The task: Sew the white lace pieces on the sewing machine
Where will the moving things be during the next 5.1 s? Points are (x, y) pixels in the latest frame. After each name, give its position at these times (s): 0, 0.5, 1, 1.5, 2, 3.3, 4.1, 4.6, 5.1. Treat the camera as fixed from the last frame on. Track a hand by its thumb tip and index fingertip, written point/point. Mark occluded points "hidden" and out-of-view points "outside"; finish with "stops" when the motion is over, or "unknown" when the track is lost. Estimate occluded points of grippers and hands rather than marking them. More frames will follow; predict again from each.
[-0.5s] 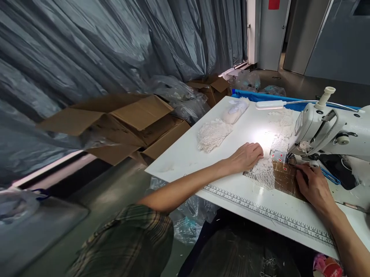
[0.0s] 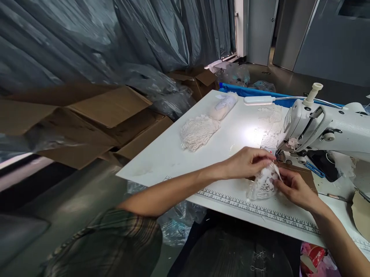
white lace piece: (264, 183) (269, 169) (265, 167) (264, 169) (264, 170) (267, 167) (266, 168) (267, 162) (268, 160)
left hand: (270, 161)/(275, 160) (271, 158)/(268, 155) (269, 162)/(271, 157) (270, 168)/(268, 169) (271, 166)/(269, 168) (267, 169)/(270, 171) (269, 165)/(268, 163) (270, 161)/(274, 162) (270, 162)/(274, 161)
right hand: (269, 180)/(264, 175) (281, 163)/(281, 166) (275, 167)/(277, 168) (283, 165)/(278, 165) (279, 169)/(272, 161) (280, 174)/(270, 169) stops

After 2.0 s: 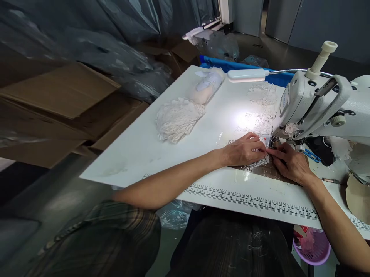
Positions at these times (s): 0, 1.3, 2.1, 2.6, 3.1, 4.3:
white lace piece: (258, 158) (261, 156) (260, 156) (261, 150) (261, 147) (259, 138)
left hand: (265, 154)/(264, 156) (261, 158)/(264, 159) (263, 154)/(262, 151) (264, 149)/(268, 150) stops
right hand: (274, 157)/(266, 148) (274, 162)/(264, 158) stops

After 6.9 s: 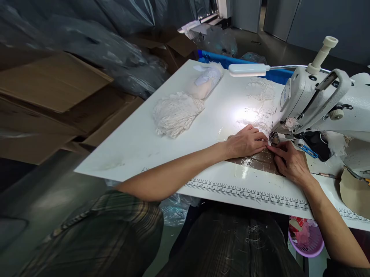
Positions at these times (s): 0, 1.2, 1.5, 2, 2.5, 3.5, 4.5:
white lace piece: (258, 129) (257, 127) (258, 125) (260, 123) stops
left hand: (266, 145)/(265, 146) (264, 147)/(263, 147) (263, 148)/(263, 146) (264, 150)/(266, 142) (264, 150)/(265, 142) (263, 149)/(266, 139) (270, 110)/(271, 101)
right hand: (276, 155)/(267, 147) (275, 155)/(267, 145) (274, 153)/(269, 147) (281, 149)/(278, 149) (287, 136)/(282, 146) (282, 154)/(287, 144) (280, 154)/(283, 144)

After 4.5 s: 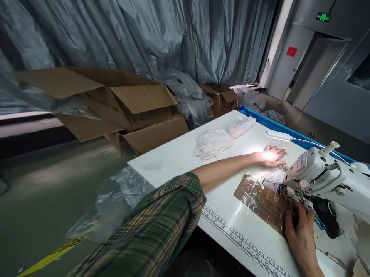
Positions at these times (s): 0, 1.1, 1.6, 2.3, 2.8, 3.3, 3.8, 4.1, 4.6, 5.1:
white lace piece: hidden (221, 148) (246, 195) (267, 213) (268, 218) (270, 225) (255, 201) (257, 206) (255, 207) (258, 213)
left hand: (285, 163)/(286, 156) (232, 149)/(229, 151) (249, 177)/(246, 176) (272, 199)/(269, 201) unknown
right hand: (288, 210)/(292, 200) (285, 213)/(288, 203) (287, 211)/(287, 202) (284, 213)/(277, 198) unknown

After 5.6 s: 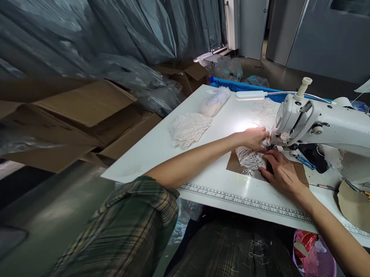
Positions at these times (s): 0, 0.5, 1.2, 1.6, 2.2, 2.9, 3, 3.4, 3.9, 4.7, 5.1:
white lace piece: (251, 158) (257, 157) (259, 161) (261, 160) (261, 160) (262, 160) stops
left hand: (264, 150)/(267, 142) (256, 160)/(256, 162) (259, 169)/(257, 172) (261, 168)/(258, 170) (258, 166)/(256, 170) (259, 167)/(257, 167) (260, 168)/(259, 167) (258, 161)/(258, 164) (258, 165)/(257, 169) (260, 165)/(262, 166) (261, 168)/(259, 171)
right hand: (260, 166)/(262, 161) (272, 162)/(267, 149) (270, 164)/(263, 156) (279, 161)/(272, 155) (270, 165)/(265, 157) (269, 162)/(265, 155) (270, 162)/(266, 155) (277, 172)/(264, 171) (274, 168)/(264, 162) (279, 165)/(269, 158) (274, 164)/(270, 157)

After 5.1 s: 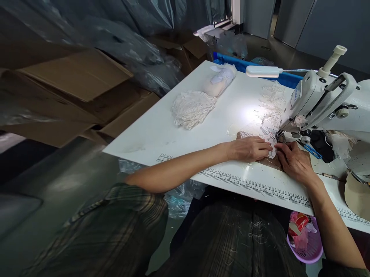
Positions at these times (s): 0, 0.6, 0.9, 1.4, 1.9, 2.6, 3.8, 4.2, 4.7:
white lace piece: (269, 145) (268, 145) (268, 145) (267, 146) (267, 146) (266, 148) (266, 141) (267, 138) (269, 133)
left hand: (266, 154)/(264, 157) (266, 155)/(267, 156) (266, 152)/(265, 154) (265, 153)/(264, 156) (266, 156)/(264, 157) (266, 150)/(266, 147) (269, 144)/(274, 141) (269, 144)/(275, 141) (271, 143)/(271, 144)
right hand: (279, 151)/(275, 145) (281, 154)/(272, 146) (283, 153)/(274, 144) (280, 155)/(271, 145) (281, 155)/(272, 146) (279, 161)/(268, 156) (278, 156)/(268, 150) stops

